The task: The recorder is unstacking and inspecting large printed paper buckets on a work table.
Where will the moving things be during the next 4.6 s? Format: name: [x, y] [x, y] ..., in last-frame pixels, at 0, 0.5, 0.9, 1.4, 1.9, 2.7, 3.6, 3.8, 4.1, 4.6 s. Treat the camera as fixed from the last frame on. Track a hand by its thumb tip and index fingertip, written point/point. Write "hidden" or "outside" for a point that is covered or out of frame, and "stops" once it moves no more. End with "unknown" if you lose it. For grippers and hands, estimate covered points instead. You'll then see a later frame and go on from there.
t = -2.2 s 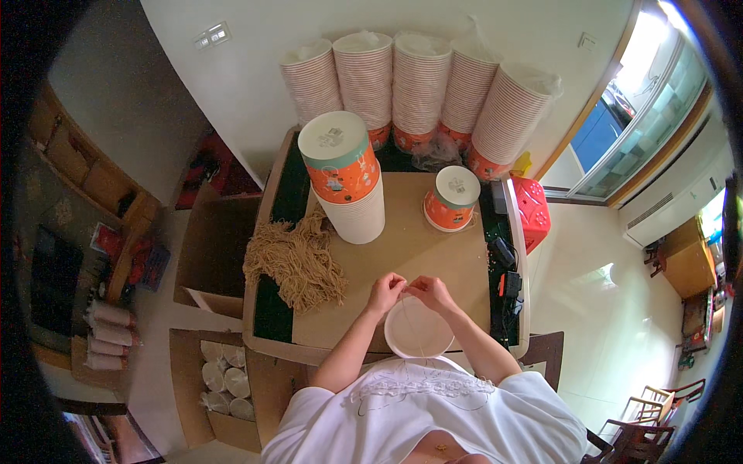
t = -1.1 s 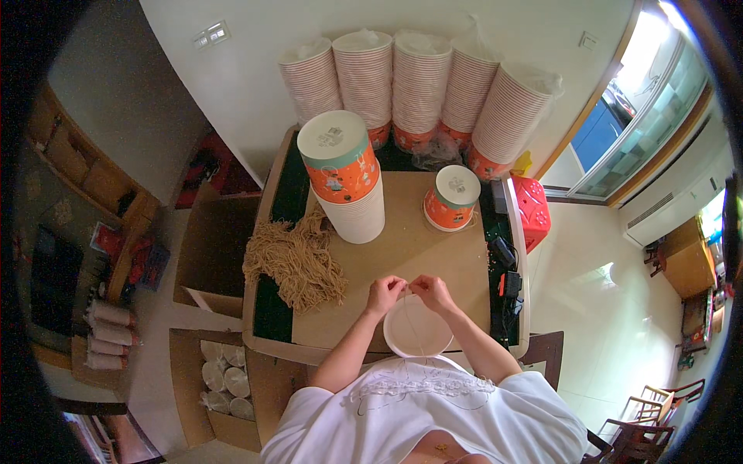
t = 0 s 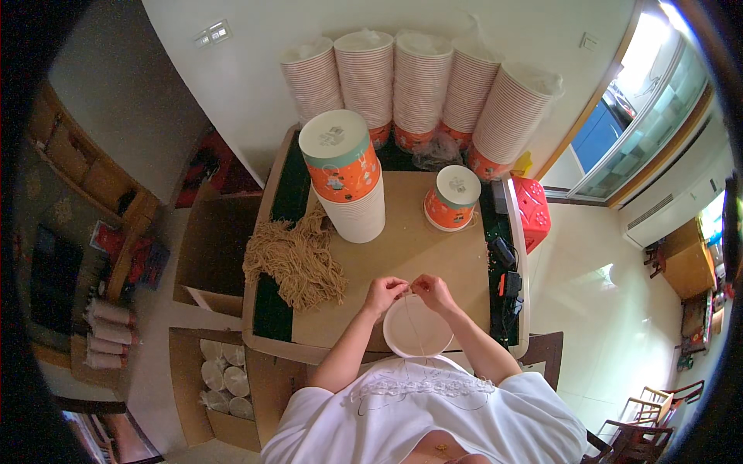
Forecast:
piece of tan twine: [409, 310] [408, 310] [408, 309] [408, 309] [408, 310] [415, 306] [404, 285] [412, 287] stops
left hand: [404, 285]/[407, 283] [403, 283]/[405, 283] [403, 282]/[403, 283] [402, 281]/[404, 281] [404, 284]/[406, 284] [409, 286]/[410, 282] [388, 283]/[390, 284] [406, 284]/[406, 286] stops

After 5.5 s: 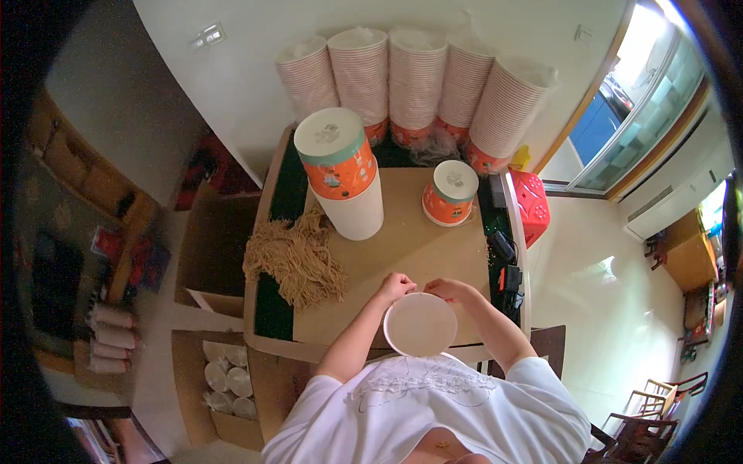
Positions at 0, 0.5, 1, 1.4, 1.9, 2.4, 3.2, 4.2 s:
orange printed paper bucket: [420, 324] [419, 319] [426, 312] [417, 300] [417, 311] [451, 230] [479, 177] [467, 181]
left hand: [416, 284]/[412, 286] [418, 270]/[415, 274] [413, 269]/[411, 270] [404, 277]/[398, 275] [406, 289]/[414, 281] [411, 279]/[414, 263] [428, 247]/[430, 235] [441, 240]/[444, 226]
right hand: [424, 294]/[428, 300] [424, 280]/[422, 282] [434, 277]/[435, 277] [446, 285]/[444, 286] [442, 289]/[434, 283] [492, 232]/[488, 211] [515, 192]/[514, 174] [496, 193]/[494, 178]

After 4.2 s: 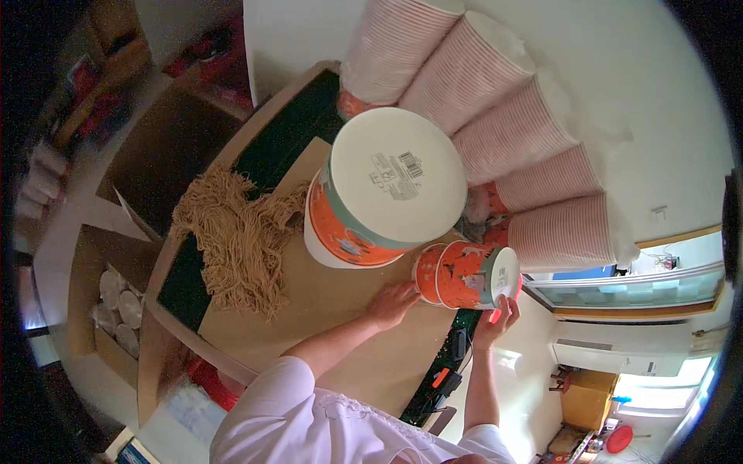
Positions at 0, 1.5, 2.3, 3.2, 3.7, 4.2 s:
orange printed paper bucket: [476, 276] [470, 282] [460, 290] [458, 287] [456, 275] [463, 280]
left hand: [406, 305]/[418, 293] [407, 309]/[425, 296] [410, 310]/[427, 296] [410, 311]/[425, 297] [419, 312]/[421, 302] [358, 336]/[370, 323]
right hand: [493, 307]/[504, 297] [484, 308]/[493, 296] [471, 309]/[479, 292] [465, 308]/[471, 304] [461, 306]/[468, 301] [468, 314]/[478, 306]

